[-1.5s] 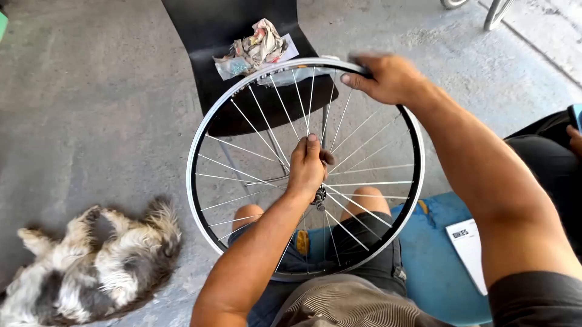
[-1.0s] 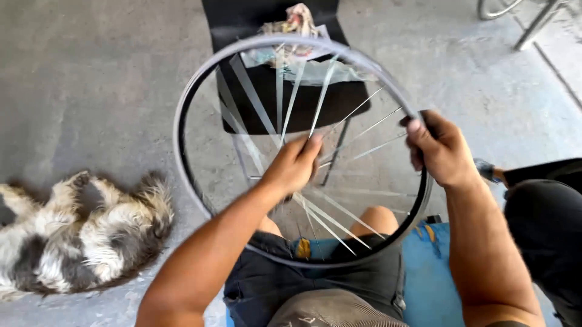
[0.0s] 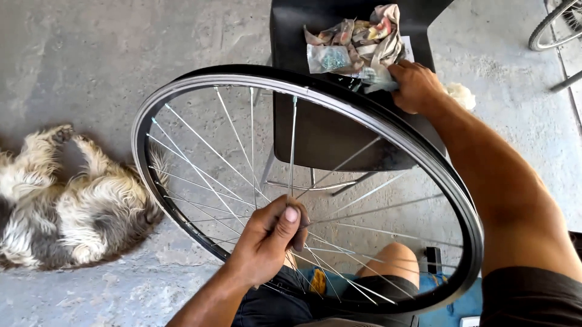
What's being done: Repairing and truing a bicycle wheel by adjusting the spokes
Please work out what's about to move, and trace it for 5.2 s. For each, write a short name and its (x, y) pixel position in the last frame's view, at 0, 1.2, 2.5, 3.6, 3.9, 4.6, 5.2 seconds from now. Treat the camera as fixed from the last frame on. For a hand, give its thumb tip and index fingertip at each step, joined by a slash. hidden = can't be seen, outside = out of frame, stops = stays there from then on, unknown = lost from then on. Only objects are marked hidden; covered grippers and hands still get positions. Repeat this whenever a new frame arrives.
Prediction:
bicycle wheel with silver and black rim: (307, 191) (325, 206) (342, 275) (335, 258) (333, 264) (328, 266) (321, 268)
long plastic bag of spokes: (400, 84) (371, 90) stops
left hand: (295, 213)/(307, 227) (325, 219)/(322, 234) outside outside outside outside outside
right hand: (397, 95)/(393, 78) (354, 116)/(353, 108) outside outside outside outside outside

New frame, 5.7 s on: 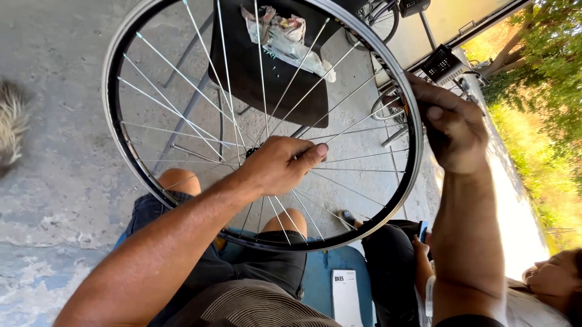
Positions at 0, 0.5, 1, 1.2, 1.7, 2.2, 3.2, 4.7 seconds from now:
bicycle wheel with silver and black rim: (264, 114) (280, 140) (281, 147) (280, 147) (276, 147) (269, 147) (268, 135) (314, 180)
small silver spoke nipple: (401, 97) (376, 82) (372, 80) (371, 78) (370, 74) (369, 71) (364, 64) hidden
left hand: (325, 149)/(322, 165) (369, 87)/(365, 76) (359, 77)/(351, 64) (362, 79)/(353, 65) (361, 77)/(350, 56) (356, 74)/(344, 53) (354, 67)/(345, 37) (345, 114)/(351, 109)
right hand: (433, 118)/(416, 91) (392, 79)/(379, 72) (390, 75)/(379, 65) (391, 73)/(379, 62) (388, 69)/(378, 58) (380, 64)/(368, 49) (377, 57)/(364, 45) (389, 145)/(386, 153)

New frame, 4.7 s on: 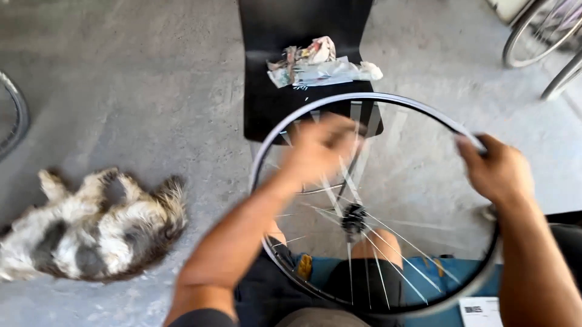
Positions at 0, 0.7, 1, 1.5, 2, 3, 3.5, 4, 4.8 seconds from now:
bicycle wheel with silver and black rim: (375, 204) (395, 217) (396, 213) (402, 214) (384, 211) hidden hidden (495, 287) (487, 276)
thin silver spoke: hidden hidden hidden hidden (267, 69) (236, 83) hidden hidden (353, 240)
left hand: (354, 137)/(360, 130) (287, 77)/(285, 69) (292, 76)/(293, 70) (282, 81)/(277, 78) (242, 73)/(241, 66) (207, 52)/(199, 58) (228, 255)/(221, 242) (238, 228)/(237, 216) (377, 233)/(368, 218)
right hand: (459, 138)/(469, 146) (494, 208)/(493, 220) (500, 207)/(499, 227) (508, 205)/(511, 229) (493, 200)/(500, 207) unknown

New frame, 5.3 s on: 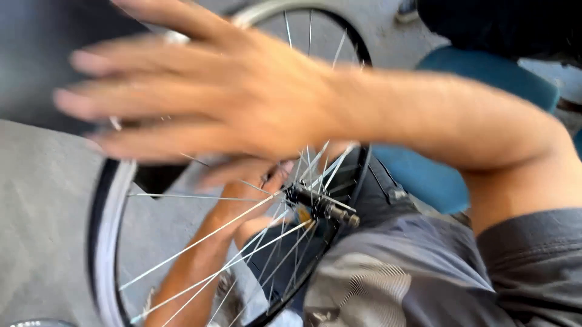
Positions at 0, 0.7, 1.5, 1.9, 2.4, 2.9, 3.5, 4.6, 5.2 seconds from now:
bicycle wheel with silver and black rim: (241, 177) (237, 179) (238, 179) (234, 183) (217, 197) (208, 190) (212, 186) (173, 196) (130, 225)
thin silver spoke: (323, 197) (341, 204) (320, 201) (319, 186) (243, 180) (214, 171) (235, 121) (189, 142) (147, 184)
left hand: (287, 168)/(292, 159) (204, 138)/(206, 133) (113, 201)/(84, 186) (110, 208)/(91, 191) (169, 105)/(162, 87) (94, 99)/(114, 102) (94, 89)/(114, 94) (174, 194)/(219, 196) (147, 236)/(183, 239)
right hand: (208, 204)/(93, 146) (347, 208)/(324, 204) (358, 207)/(341, 210) (376, 181)/(362, 176) (215, 153)/(197, 144) (194, 164)/(176, 144) (235, 124)/(223, 105) (155, 90)/(188, 76) (187, 109)/(177, 108)

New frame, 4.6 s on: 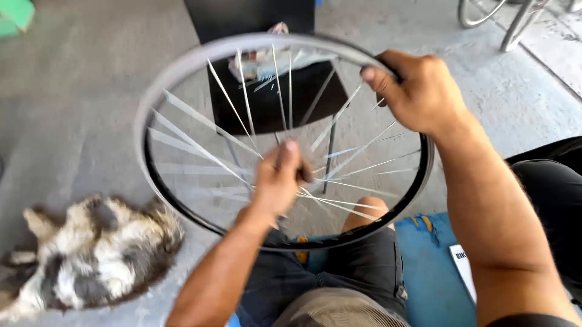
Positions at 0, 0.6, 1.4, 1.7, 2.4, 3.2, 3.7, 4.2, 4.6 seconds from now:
bicycle wheel with silver and black rim: (286, 144) (218, 133) (239, 139) (228, 149) (217, 162) (214, 164) (209, 163) (206, 163) (203, 165)
thin silver spoke: (335, 120) (266, 119) (288, 106) (281, 108) (279, 130) (276, 130) (274, 129) stops
small silver spoke nipple: hidden hidden hidden (312, 42) hidden hidden (300, 86) (292, 86) (286, 89)
left hand: (291, 143)/(307, 172) (233, 153)/(248, 178) (266, 137)/(266, 162) (269, 150)/(269, 175) (266, 168)/(266, 192) (261, 170)/(264, 195) (258, 171)/(258, 196) stops
right hand: (365, 73)/(380, 82) (293, 93)/(287, 86) (300, 41)/(304, 35) (313, 48)/(314, 31) (313, 71)/(304, 57) (311, 80)/(308, 71) (308, 80)/(304, 69) (295, 83)/(293, 73) (289, 84)/(288, 78)

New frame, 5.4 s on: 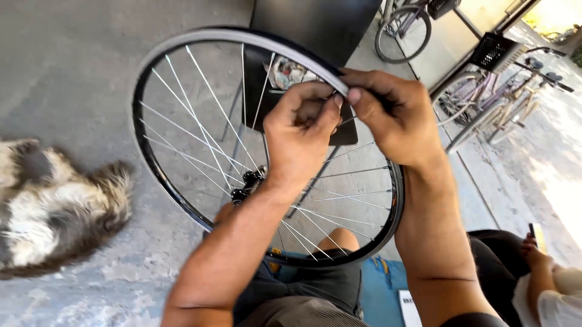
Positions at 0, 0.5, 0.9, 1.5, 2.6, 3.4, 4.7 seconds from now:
bicycle wheel with silver and black rim: (267, 150) (266, 155) (270, 157) (266, 156) (268, 154) (288, 171) (306, 159)
thin silver spoke: (318, 132) (305, 129) (305, 135) (304, 134) (307, 132) hidden hidden
left hand: (339, 99)/(330, 95) (327, 94)/(314, 96) (330, 94)/(312, 84) (328, 94)/(312, 82) (331, 93)/(320, 86) (315, 92)/(308, 85) (332, 94)/(321, 89)
right hand: (351, 93)/(340, 76) (347, 93)/(336, 74) (350, 86)/(336, 75) (349, 88)/(336, 75) (351, 86)/(338, 74) (343, 92)/(332, 71) (364, 91)/(351, 74)

